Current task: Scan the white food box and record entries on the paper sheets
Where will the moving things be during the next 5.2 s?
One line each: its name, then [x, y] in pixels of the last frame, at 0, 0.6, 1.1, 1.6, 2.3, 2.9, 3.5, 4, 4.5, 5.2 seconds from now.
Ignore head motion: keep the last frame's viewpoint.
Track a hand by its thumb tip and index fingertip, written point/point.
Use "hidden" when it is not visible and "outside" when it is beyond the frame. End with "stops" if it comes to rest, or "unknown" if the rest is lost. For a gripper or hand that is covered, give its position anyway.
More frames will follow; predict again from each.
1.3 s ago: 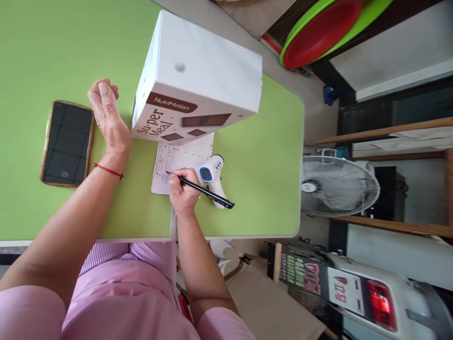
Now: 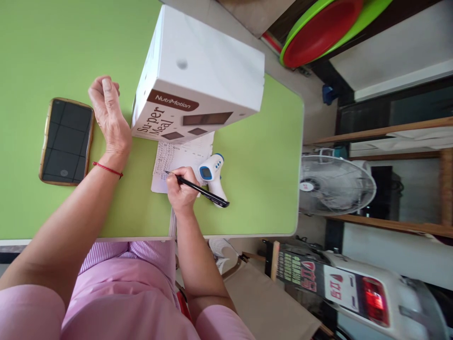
white Super Meal food box: [194, 80] [194, 80] [194, 80] [194, 80] [194, 80] [194, 80] [190, 83] [191, 100] [194, 98] [192, 87]
black pen: [197, 188] [197, 189] [205, 189] [202, 187] [202, 188] [208, 188] [177, 181] hidden hidden hidden
white and blue infrared thermometer: [214, 177] [214, 177] [214, 177] [214, 177] [214, 177] [214, 177] [210, 171] [185, 173] [182, 171] [186, 173]
left hand: [101, 83]/[112, 84] [100, 83]/[111, 84] [103, 83]/[111, 84] [103, 80]/[110, 85] [104, 80]/[111, 85] [115, 88]/[119, 73] [166, 128]/[151, 78] [164, 108]/[152, 104] [176, 109]/[162, 101] [169, 119]/[159, 99]
right hand: [172, 174]/[171, 178] [173, 173]/[172, 179] [180, 174]/[178, 178] [178, 174]/[176, 179] [176, 173]/[175, 178] [196, 169]/[191, 161] [203, 180]/[214, 169] [174, 184]/[167, 176] [171, 176]/[166, 167] [168, 180]/[168, 174]

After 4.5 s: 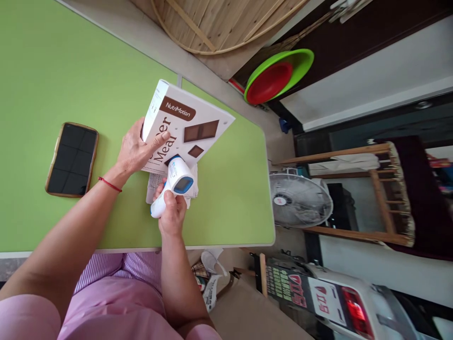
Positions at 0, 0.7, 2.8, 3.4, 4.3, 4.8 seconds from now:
white Super Meal food box: [183, 128] [181, 120] [186, 143] stops
black pen: hidden hidden [216, 220] [202, 213] [205, 210] [200, 205]
white and blue infrared thermometer: [175, 185] [179, 187] [204, 189] stops
left hand: [170, 136]/[158, 128] [164, 143]/[156, 127] unknown
right hand: [166, 189]/[161, 182] [164, 192]/[163, 188] [208, 202]/[206, 198] [181, 193]/[178, 192] [179, 189]/[177, 191] [171, 188]/[170, 192]

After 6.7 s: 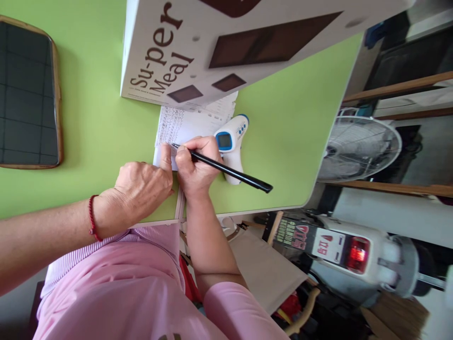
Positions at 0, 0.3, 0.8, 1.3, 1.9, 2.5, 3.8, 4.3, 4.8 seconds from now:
white Super Meal food box: [217, 47] [217, 47] [217, 47] [217, 47] [217, 47] [217, 47] [217, 47] outside [200, 33]
black pen: [222, 167] [225, 166] [226, 166] [228, 167] [227, 166] [227, 165] [180, 152] stops
white and blue infrared thermometer: [232, 143] [232, 143] [232, 143] [232, 143] [232, 143] [232, 143] [232, 143] [216, 141] [238, 215]
left hand: [154, 178]/[164, 153] [159, 177]/[161, 157] [155, 179]/[163, 154] [158, 179]/[164, 153] [160, 184]/[163, 156] [161, 184]/[163, 155] [251, 239]/[229, 206] [170, 99]/outside unknown
right hand: [182, 144]/[182, 152] [185, 145]/[185, 151] [186, 143]/[184, 153] [188, 143]/[185, 152] [186, 143]/[183, 152] [187, 143]/[182, 151] [203, 160]/[197, 140] [203, 155]/[223, 139] [190, 222]/[201, 189]

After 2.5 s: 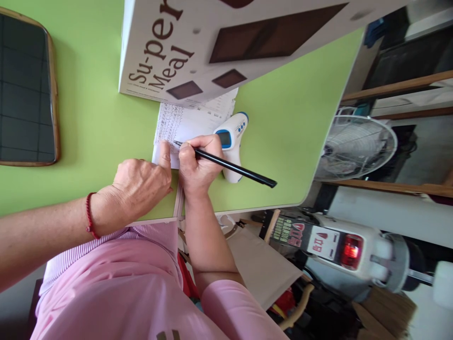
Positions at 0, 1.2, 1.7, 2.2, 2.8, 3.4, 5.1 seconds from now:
white Super Meal food box: [217, 42] [217, 42] outside [196, 30] [189, 96] [191, 95] hidden
black pen: [226, 163] [179, 150] [179, 150] [179, 150] hidden hidden [167, 157]
white and blue infrared thermometer: [231, 140] [231, 140] [215, 139] [240, 216] [187, 204] [185, 200] [244, 156]
left hand: [159, 183]/[162, 154] [248, 236]/[228, 204] [169, 96]/outside unknown
right hand: [186, 141]/[181, 149] [202, 158]/[196, 138] [202, 153]/[222, 137] [189, 220]/[199, 187] [172, 212]/[153, 188] [171, 210]/[152, 188] [181, 148]/[178, 155]

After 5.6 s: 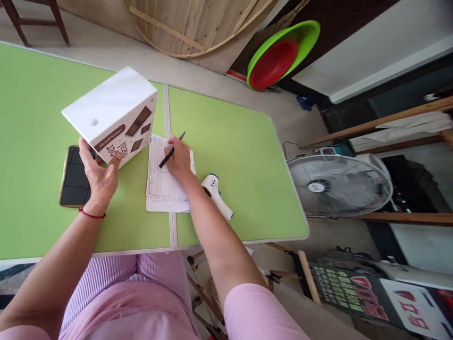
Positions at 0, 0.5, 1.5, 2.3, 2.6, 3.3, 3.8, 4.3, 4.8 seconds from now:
white Super Meal food box: [113, 119] [129, 123] [161, 131] stops
black pen: [172, 150] [153, 199] [185, 188] [187, 199] stops
stack of white paper sheets: [168, 176] [155, 233] [159, 230] [155, 226] stops
right hand: [166, 147]/[164, 141] [146, 198]/[145, 190] [157, 186]/[159, 184] [155, 189]/[159, 193] stops

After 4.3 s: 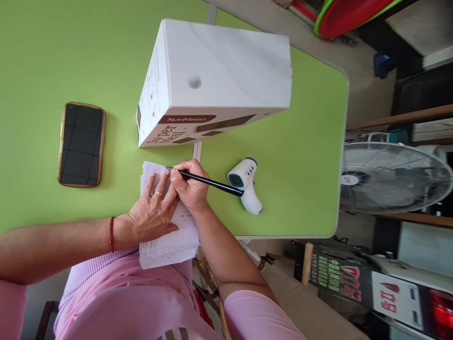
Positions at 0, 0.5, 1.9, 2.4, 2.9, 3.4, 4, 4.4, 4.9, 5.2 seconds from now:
white Super Meal food box: [207, 83] [207, 83] [207, 83] [207, 83] [207, 83] [207, 83] [207, 83] [207, 83] [207, 83] [195, 91]
black pen: [205, 181] [205, 181] [206, 180] [209, 182] [209, 181] [210, 181] [210, 180] [232, 196] [189, 187] [189, 187]
white and blue infrared thermometer: [246, 184] [246, 184] [246, 184] [246, 184] [246, 184] [246, 184] [246, 184] [246, 184] [246, 184] [239, 179]
left hand: [175, 226]/[180, 189] [175, 227]/[180, 189] [175, 226]/[180, 189] [174, 226]/[181, 188] [175, 227]/[181, 188] [175, 226]/[181, 187] [175, 226]/[181, 187] [177, 221]/[181, 186] [168, 167]/[145, 136] [158, 145]/[132, 91]
right hand: [171, 169]/[175, 174] [172, 169]/[175, 174] [173, 169]/[176, 173] [175, 169]/[177, 175] [175, 168]/[178, 174] [176, 169]/[178, 173] [176, 168]/[178, 173] [206, 172]/[203, 165] [220, 182]/[221, 165] [225, 181]/[232, 173]

